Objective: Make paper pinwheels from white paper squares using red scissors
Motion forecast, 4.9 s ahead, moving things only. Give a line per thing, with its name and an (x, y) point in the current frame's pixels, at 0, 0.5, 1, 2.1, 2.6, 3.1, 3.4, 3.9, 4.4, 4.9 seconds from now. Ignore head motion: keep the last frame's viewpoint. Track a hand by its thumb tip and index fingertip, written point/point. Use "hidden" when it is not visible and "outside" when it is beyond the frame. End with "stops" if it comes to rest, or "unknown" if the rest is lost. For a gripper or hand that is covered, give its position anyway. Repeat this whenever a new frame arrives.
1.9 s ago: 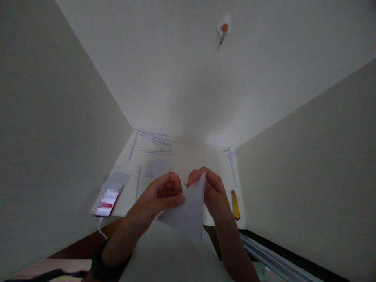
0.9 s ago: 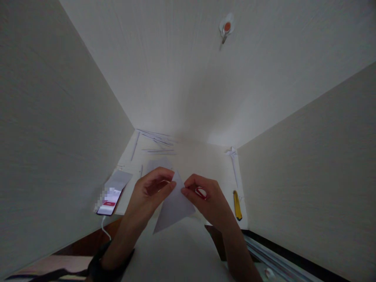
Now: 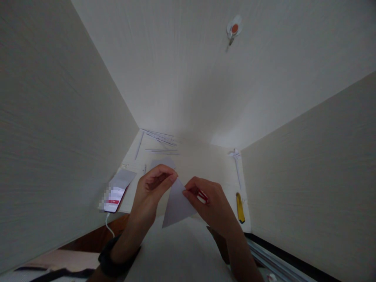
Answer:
white paper square folded into a triangle: (177, 205) (187, 204) (193, 198) (214, 179) (215, 179) (213, 179) (201, 183) (194, 186) (196, 184) (208, 179)
left hand: (178, 176)/(175, 178) (188, 186)/(183, 189) (187, 188)/(186, 193) (171, 180)/(169, 180) unknown
right hand: (184, 190)/(187, 198) (193, 181)/(194, 187) (189, 185)/(194, 188) (215, 170)/(216, 172) (215, 169)/(217, 171) (212, 170)/(215, 172) (201, 174)/(203, 176) (192, 179)/(194, 183) (197, 176)/(199, 179) (212, 168)/(214, 170)

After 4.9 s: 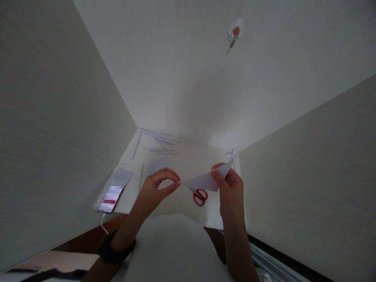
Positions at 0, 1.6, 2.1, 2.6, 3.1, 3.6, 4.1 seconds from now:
white paper square folded into a triangle: (207, 180) (200, 184) (199, 185) (190, 185) (191, 186) (183, 186) (176, 179)
flat white paper square: (122, 176) hidden (160, 167) stops
right hand: (212, 169)/(213, 171) (202, 176)/(202, 177) (199, 177)/(199, 179) (192, 177)/(193, 179) (189, 179)/(192, 182) (218, 167)/(215, 173) (195, 189)/(198, 185)

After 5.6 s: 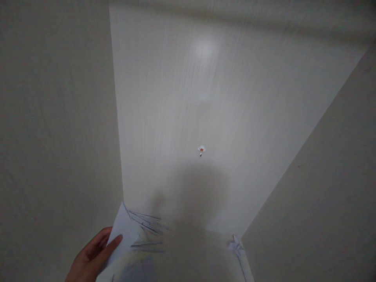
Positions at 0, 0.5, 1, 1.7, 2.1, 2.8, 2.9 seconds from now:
white paper square folded into a triangle: (122, 233) (40, 227) (150, 232) (175, 281) outside outside outside
left hand: (122, 235)/(118, 230) (47, 234)/(41, 228) (150, 238)/(146, 229) (174, 270)/outside (175, 278)/outside outside outside

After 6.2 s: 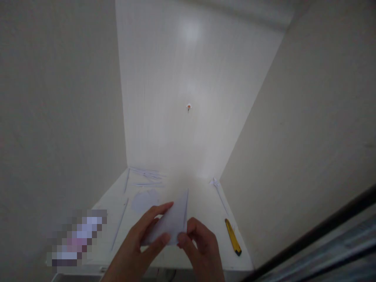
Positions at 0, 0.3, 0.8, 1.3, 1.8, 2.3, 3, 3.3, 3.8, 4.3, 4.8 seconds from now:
white paper square folded into a triangle: (172, 223) (172, 227) (169, 211) (176, 219) (170, 233) (171, 226) (189, 223) (189, 221) (189, 220) (184, 230) (183, 236)
left hand: (168, 229)/(169, 207) (165, 241)/(171, 212) (162, 207)/(168, 207) (173, 218)/(172, 225) (173, 230)/(176, 229) (165, 211)/(171, 200) (179, 240)/(182, 235) (179, 241)/(175, 241) (177, 237)/(171, 245) (169, 236)/(164, 245) (162, 238)/(162, 247)
right hand: (176, 233)/(183, 246) (176, 232)/(187, 245) (185, 221)/(192, 234) (185, 221)/(186, 215) (180, 235)/(169, 223) (190, 241)/(174, 214) (191, 221)/(192, 230) (193, 220)/(195, 232) (191, 221)/(195, 236) (192, 223)/(190, 231) (187, 224)/(183, 233)

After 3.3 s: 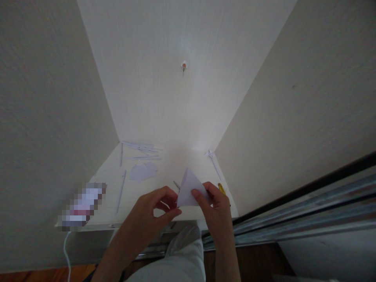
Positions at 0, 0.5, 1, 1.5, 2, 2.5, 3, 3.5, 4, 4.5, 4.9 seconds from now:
white paper square folded into a triangle: (190, 190) (190, 190) (186, 198) (184, 204) (185, 214) (183, 211) (184, 209) (183, 205) (173, 217) (169, 201) (170, 202)
left hand: (181, 208)/(177, 208) (179, 205)/(174, 212) (171, 205)/(167, 213) (164, 207)/(164, 214) (161, 213)/(163, 221) (160, 211)/(161, 217) (163, 211)/(165, 217) (166, 210)/(166, 216) (169, 201)/(170, 208) (151, 197)/(154, 204) (156, 196)/(161, 194)
right hand: (194, 189)/(197, 199) (193, 191)/(197, 203) (194, 192)/(192, 199) (189, 193)/(185, 201) (193, 194)/(185, 198) (194, 193)/(189, 195) (187, 196)/(186, 199) (187, 194)/(188, 196) (174, 203)/(172, 208) (184, 197)/(183, 201) (182, 200)/(180, 204)

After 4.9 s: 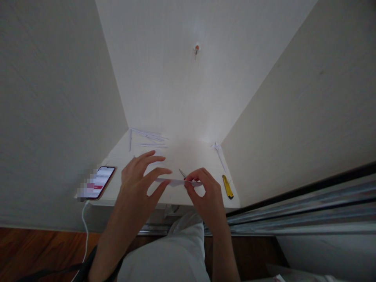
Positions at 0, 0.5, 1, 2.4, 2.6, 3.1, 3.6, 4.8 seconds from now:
white paper square folded into a triangle: (177, 183) (178, 186) (173, 185) (195, 177) (186, 181) (183, 182) (185, 186) (179, 183)
left hand: (165, 176)/(169, 174) (170, 179)/(173, 185) (162, 178)/(164, 183) (146, 170)/(148, 169) (161, 175)/(163, 167) (165, 176)/(169, 172) (176, 179)/(180, 178) (163, 175)/(165, 169)
right hand: (189, 182)/(187, 185) (187, 184)/(183, 185) (191, 180)/(190, 177) (212, 175)/(211, 177) (206, 176)/(204, 179) (202, 177)/(201, 178) (186, 182)/(182, 182) (197, 182)/(194, 185)

